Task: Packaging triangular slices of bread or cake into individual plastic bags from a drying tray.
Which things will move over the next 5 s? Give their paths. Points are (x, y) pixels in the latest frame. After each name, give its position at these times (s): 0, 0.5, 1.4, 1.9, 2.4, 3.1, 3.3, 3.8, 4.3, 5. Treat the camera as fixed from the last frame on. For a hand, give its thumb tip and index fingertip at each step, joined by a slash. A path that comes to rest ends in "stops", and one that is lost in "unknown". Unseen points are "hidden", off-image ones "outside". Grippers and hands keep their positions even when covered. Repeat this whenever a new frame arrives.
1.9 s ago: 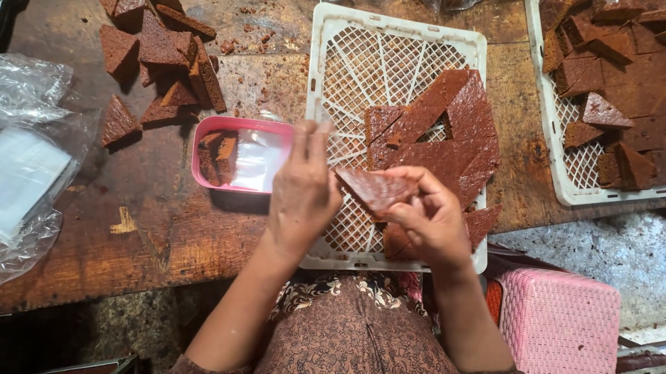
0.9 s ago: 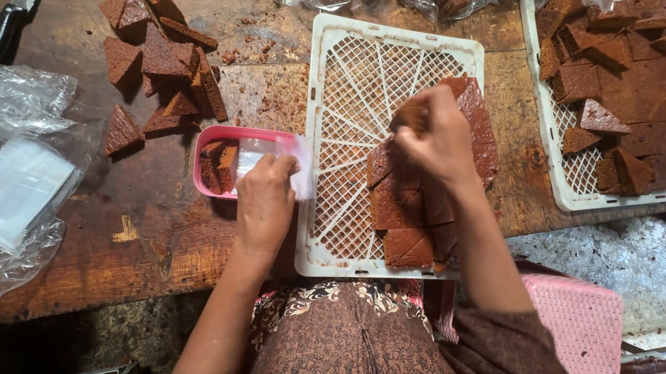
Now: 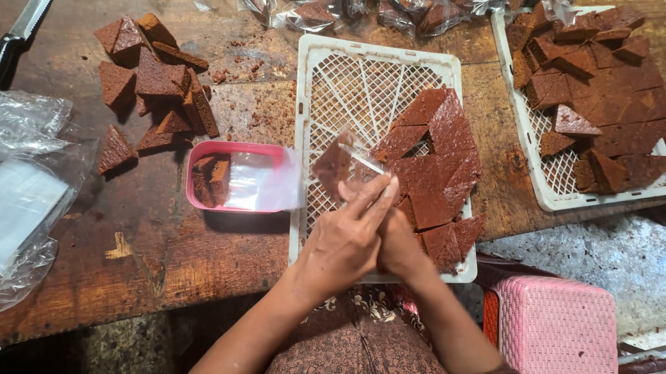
triangular brown cake slice: hidden hidden (375, 162) (388, 152) (397, 160) (418, 135) (433, 126) (378, 199) hidden hidden
small clear plastic bag: hidden hidden (275, 172) (279, 158) (309, 148) (319, 151) (320, 149) (358, 163) hidden hidden
left hand: (370, 223)/(396, 183) (293, 190)/(291, 162) (289, 186)/(294, 174) (296, 179)/(306, 150) (318, 194)/(330, 147) (326, 199)/(339, 152) (326, 198)/(340, 151) (344, 210)/(368, 163) (355, 218)/(395, 193) (288, 179)/(290, 175)
right hand: (364, 225)/(358, 210) (394, 157)/(366, 134) (382, 167)/(374, 143) (377, 174)/(399, 134) (390, 182)/(409, 146) (401, 157)/(427, 136) (420, 149)/(450, 125) (371, 217)/(378, 189) (365, 227)/(360, 227) (400, 193)/(410, 176)

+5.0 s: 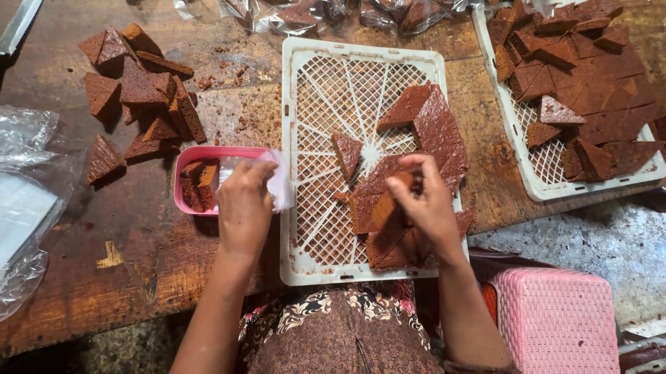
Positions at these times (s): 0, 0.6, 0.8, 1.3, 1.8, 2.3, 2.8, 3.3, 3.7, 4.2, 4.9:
triangular brown cake slice: (393, 197) (356, 202) (345, 173) hidden hidden hidden hidden hidden hidden hidden hidden
triangular brown cake slice: (347, 154) (347, 154) (347, 154) (345, 152) (366, 164) (345, 161) hidden hidden hidden hidden hidden
triangular brown cake slice: (401, 111) (401, 111) (401, 111) (401, 111) (401, 111) (401, 111) (394, 124) (369, 153) (346, 165) hidden hidden
triangular brown cake slice: hidden hidden hidden hidden hidden hidden hidden (411, 97) (411, 97) (409, 100) (354, 157)
small clear plastic bag: (260, 175) (337, 173) (344, 164) hidden hidden hidden hidden hidden hidden hidden hidden
small clear plastic bag: hidden hidden hidden hidden (264, 161) (351, 166) hidden hidden hidden hidden hidden
small clear plastic bag: hidden hidden hidden hidden hidden hidden hidden (270, 157) (346, 165) hidden hidden
left hand: (275, 179)/(276, 175) (337, 209)/(336, 162) (352, 210)/(368, 179) (277, 187)/(283, 162) (274, 192)/(288, 166) (360, 206)/(385, 185) (278, 192)/(280, 165) (280, 189)/(292, 158) (356, 198)/(374, 171) (276, 193)/(280, 160) (281, 188)/(278, 189)
right hand: (386, 188)/(395, 170) (352, 224)/(349, 196) (351, 194)/(361, 178) (345, 169)/(351, 142) (365, 168)/(379, 142) (366, 177)/(367, 161) (406, 132)/(390, 112) (375, 160)/(366, 133) (362, 182)/(363, 162) (408, 113)/(417, 90) (356, 174)/(364, 131)

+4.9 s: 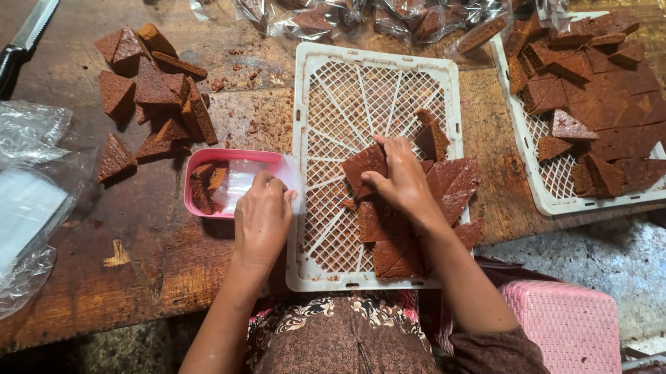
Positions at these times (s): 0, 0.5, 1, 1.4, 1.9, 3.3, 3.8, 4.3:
triangular brown cake slice: (364, 166) (372, 167) (371, 210) (334, 173) hidden hidden hidden hidden
triangular brown cake slice: hidden hidden (377, 165) (377, 165) (370, 168) (380, 195) (367, 184) hidden
triangular brown cake slice: (432, 135) (432, 135) (432, 135) (432, 135) (432, 135) (432, 135) (432, 135) (413, 128)
small clear plastic bag: (268, 182) (271, 182) (300, 164) (346, 170) hidden hidden hidden hidden
small clear plastic bag: hidden hidden hidden hidden hidden (281, 138) (370, 182) hidden
left hand: (290, 195)/(286, 195) (292, 196)/(287, 189) (309, 208)/(324, 166) (368, 233)/(395, 193) (288, 198)/(289, 173) (307, 194)/(321, 158) (366, 221)/(405, 204) (291, 185)/(282, 184)
right hand: (364, 183)/(374, 140) (381, 180)/(387, 151) (380, 222)/(376, 190) (361, 212)/(357, 207) (402, 172)/(364, 135) (398, 202)/(394, 174) (408, 138)/(392, 152) (410, 132)/(416, 126)

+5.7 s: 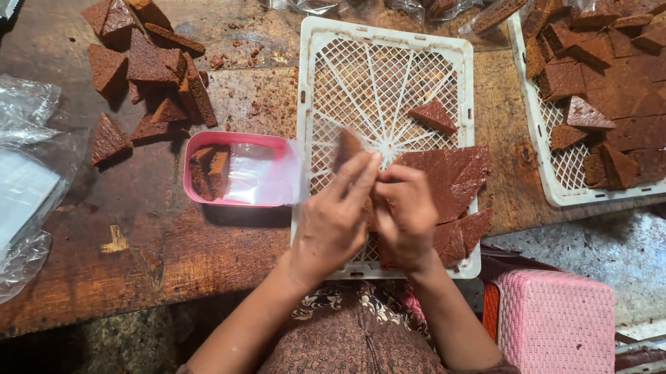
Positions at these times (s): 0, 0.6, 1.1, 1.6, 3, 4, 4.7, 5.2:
triangular brown cake slice: (433, 116) (433, 116) (405, 165) (388, 166) hidden hidden hidden hidden
triangular brown cake slice: hidden hidden hidden hidden (406, 120) (393, 195) hidden hidden
triangular brown cake slice: hidden hidden hidden hidden hidden hidden (395, 162) (417, 168)
small clear plastic bag: hidden hidden (288, 133) (392, 166) hidden hidden hidden hidden
small clear plastic bag: hidden hidden hidden hidden (272, 153) (391, 189) hidden hidden
small clear plastic bag: hidden hidden hidden hidden hidden hidden (266, 162) (283, 136)
left hand: (354, 206)/(381, 158) (280, 186)/(285, 146) (309, 178)/(324, 147) (373, 208)/(409, 188) (291, 177)/(299, 150) (344, 197)/(369, 175) (279, 173)/(287, 171) (302, 163)/(311, 148)
right hand: (362, 189)/(371, 183) (450, 105)/(444, 75) (408, 172)/(418, 131) (436, 131)/(413, 136) (399, 139)/(408, 109) (412, 178)/(398, 177) (404, 180)/(402, 147) (432, 178)/(432, 151)

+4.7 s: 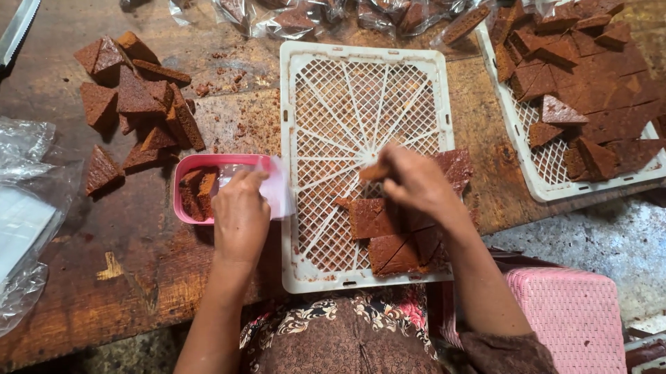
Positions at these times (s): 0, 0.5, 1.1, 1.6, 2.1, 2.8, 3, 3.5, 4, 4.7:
triangular brown cake slice: (377, 170) (393, 174) (360, 172) hidden hidden hidden hidden hidden hidden hidden
triangular brown cake slice: hidden (369, 216) (366, 218) (364, 219) (392, 177) (486, 81) hidden hidden hidden hidden
triangular brown cake slice: hidden hidden hidden hidden hidden (433, 173) (427, 163) (413, 137) (355, 173) hidden
triangular brown cake slice: hidden hidden hidden hidden hidden hidden hidden hidden (441, 160) (437, 137)
small clear plastic bag: (250, 179) (262, 153) (360, 168) hidden hidden hidden hidden hidden hidden hidden
small clear plastic bag: hidden hidden hidden hidden (262, 176) (468, 62) hidden hidden hidden hidden
small clear plastic bag: hidden hidden hidden hidden hidden hidden hidden (258, 173) (356, 173) hidden
left hand: (264, 188)/(271, 187) (283, 177)/(290, 163) (370, 214)/(388, 187) (283, 196)/(277, 159) (274, 191)/(285, 167) (301, 191)/(320, 161) (281, 192)/(268, 156) (268, 189)/(281, 173) (361, 219)/(388, 192) (281, 190)/(272, 186)
right hand: (387, 187)/(382, 155) (406, 183)/(407, 156) (363, 198)/(378, 178) (396, 219)/(340, 196) (393, 180)/(399, 148) (454, 112)/(469, 120) (437, 187)/(404, 155) (418, 143)/(427, 113) (366, 194)/(368, 171) (414, 158)/(441, 123)

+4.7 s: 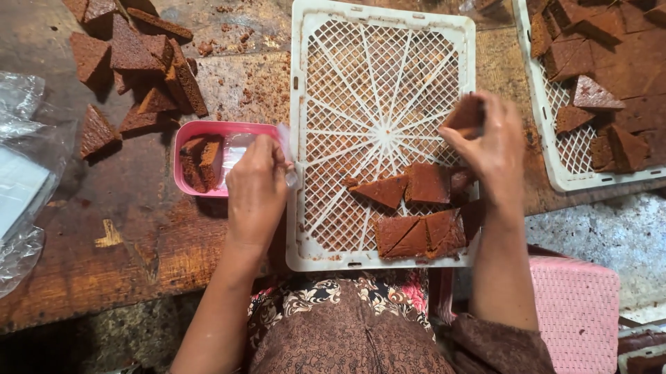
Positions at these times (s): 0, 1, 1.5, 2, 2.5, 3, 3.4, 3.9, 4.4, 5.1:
triangular brown cake slice: hidden (386, 148) (362, 184) (510, 12) hidden hidden hidden hidden hidden hidden
triangular brown cake slice: hidden (402, 114) (402, 114) (402, 114) (404, 130) (381, 157) (369, 169) (362, 177) (352, 152) hidden
triangular brown cake slice: (382, 191) (382, 191) (382, 191) (382, 191) (382, 191) (382, 191) (382, 191) hidden hidden (374, 158)
small clear plastic bag: hidden (261, 153) (325, 141) (507, 9) hidden hidden hidden hidden hidden hidden
small clear plastic bag: hidden hidden hidden hidden (256, 155) (251, 157) (252, 154) (253, 155) (361, 156) hidden
left hand: (289, 166)/(280, 161) (277, 172)/(281, 156) (321, 175)/(340, 122) (289, 158)/(275, 119) (285, 170)/(285, 155) (275, 164)/(270, 164) (270, 168)/(279, 159) (281, 163)/(274, 161) (367, 209)/(400, 184) (286, 164)/(280, 159)
right hand: (435, 139)/(469, 101) (386, 157)/(394, 138) (367, 198)/(369, 170) (483, 43)/(541, 15) (396, 142)/(407, 118) (403, 157)/(399, 142) (391, 180)/(389, 154) (383, 194)/(381, 166) (358, 185)/(366, 159) (371, 173)/(383, 164)

